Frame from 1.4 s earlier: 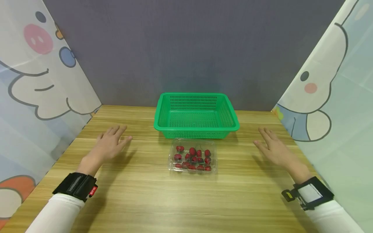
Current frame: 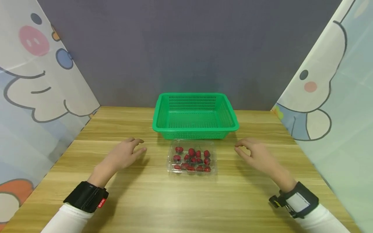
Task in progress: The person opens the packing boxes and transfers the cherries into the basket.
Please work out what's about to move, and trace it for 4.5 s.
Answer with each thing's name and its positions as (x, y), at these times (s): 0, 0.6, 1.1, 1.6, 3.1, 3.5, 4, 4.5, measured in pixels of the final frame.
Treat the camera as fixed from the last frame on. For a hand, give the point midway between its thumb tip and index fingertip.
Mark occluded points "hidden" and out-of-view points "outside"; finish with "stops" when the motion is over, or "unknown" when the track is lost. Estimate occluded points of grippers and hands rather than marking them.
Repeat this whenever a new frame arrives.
clear plastic clamshell box: (192, 158) (192, 158) (192, 158) (193, 160) (197, 174) stops
left hand: (141, 147) (162, 154) (169, 155) (171, 155) (179, 154) (181, 153) (182, 155) (180, 163)
right hand: (237, 151) (219, 157) (201, 161) (197, 165) (192, 166) (192, 164) (190, 166) (188, 168)

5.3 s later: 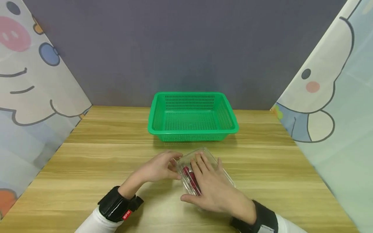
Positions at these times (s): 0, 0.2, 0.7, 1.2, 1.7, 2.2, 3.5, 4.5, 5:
small bunch of red cherries: hidden hidden hidden hidden hidden hidden (210, 192) (199, 196) (196, 193)
small bunch of red cherries: hidden hidden hidden hidden hidden hidden (185, 186) (177, 183) (175, 181)
left hand: (181, 169) (181, 170) (183, 169) (183, 168) (182, 169) (181, 171) (176, 169) (169, 163) (166, 161)
right hand: (186, 181) (187, 180) (189, 176) (189, 175) (190, 175) (191, 171) (206, 157) (228, 154) (234, 156)

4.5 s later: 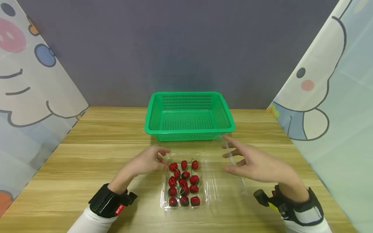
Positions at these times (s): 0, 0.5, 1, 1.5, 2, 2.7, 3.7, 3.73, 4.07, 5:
clear plastic clamshell box: (192, 181) (195, 177) (195, 175) (194, 172) stops
small bunch of red cherries: (195, 195) (192, 192) (191, 189) (187, 187) stops
small bunch of red cherries: (173, 183) (171, 180) (170, 178) (168, 175) stops
left hand: (166, 162) (163, 161) (162, 159) (159, 156) (159, 156) (159, 155) (161, 152) (161, 152) (170, 153) (177, 163)
right hand: (223, 153) (229, 155) (232, 158) (231, 154) (232, 159) (229, 168) (219, 160) (218, 160) (204, 165) (184, 187)

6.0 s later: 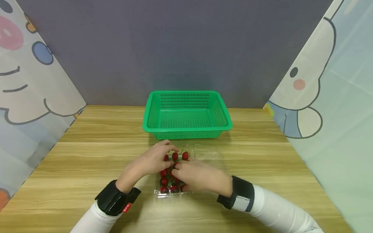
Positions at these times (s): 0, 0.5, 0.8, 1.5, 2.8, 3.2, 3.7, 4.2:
small bunch of red cherries: hidden hidden hidden (182, 185) (182, 176) (183, 168) (187, 151) (192, 134)
left hand: (174, 160) (174, 159) (175, 159) (175, 159) (176, 158) (178, 160) (179, 167) (179, 169)
right hand: (179, 188) (179, 188) (181, 189) (184, 189) (184, 179) (186, 170) (188, 153) (192, 136)

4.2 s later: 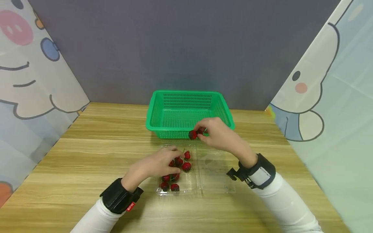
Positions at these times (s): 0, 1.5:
small bunch of red cherries: (196, 133) (203, 113)
right hand: (195, 136) (203, 115)

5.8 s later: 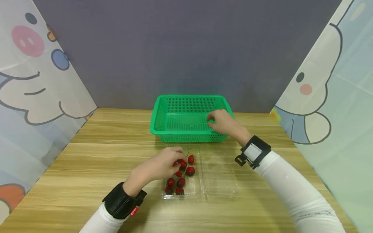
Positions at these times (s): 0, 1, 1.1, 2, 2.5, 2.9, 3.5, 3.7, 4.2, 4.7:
small bunch of red cherries: (178, 169) (175, 153) (175, 152) (169, 134) (168, 127) (169, 124) (167, 122) (168, 122) (168, 125) (169, 129)
left hand: (182, 167) (177, 153) (176, 151) (168, 131) (166, 123) (168, 120) (167, 118) (167, 119) stops
right hand: (207, 123) (197, 136) (196, 139) (186, 158) (185, 160) (185, 162) (185, 162) (185, 159) stops

